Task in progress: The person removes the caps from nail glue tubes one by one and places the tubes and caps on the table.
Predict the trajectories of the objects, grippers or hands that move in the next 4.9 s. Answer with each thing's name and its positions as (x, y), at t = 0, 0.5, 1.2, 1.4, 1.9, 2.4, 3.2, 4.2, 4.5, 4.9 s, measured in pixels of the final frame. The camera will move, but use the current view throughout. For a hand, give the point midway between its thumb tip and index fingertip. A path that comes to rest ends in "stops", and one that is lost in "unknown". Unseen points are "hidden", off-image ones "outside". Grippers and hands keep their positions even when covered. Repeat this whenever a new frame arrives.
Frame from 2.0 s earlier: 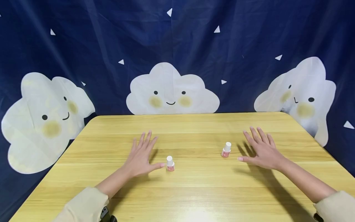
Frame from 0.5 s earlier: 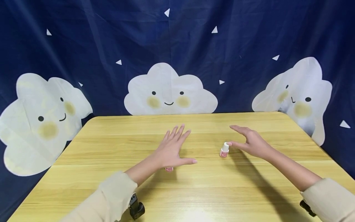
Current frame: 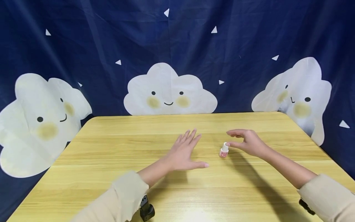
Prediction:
left hand: (204, 150) (213, 155) (219, 157) (219, 156) (222, 153) (222, 152) (225, 153) stops
right hand: (227, 139) (227, 144) (226, 146) stops

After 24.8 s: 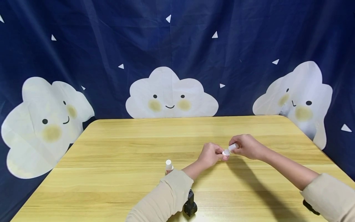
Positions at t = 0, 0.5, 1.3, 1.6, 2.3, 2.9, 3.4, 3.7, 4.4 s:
white nail glue brush cap: (233, 147) (235, 148) (238, 150) (239, 150) (242, 151) (241, 153) (241, 153) (239, 154) (240, 156)
right hand: (231, 150) (232, 152) (234, 153) (235, 152) (238, 154) stops

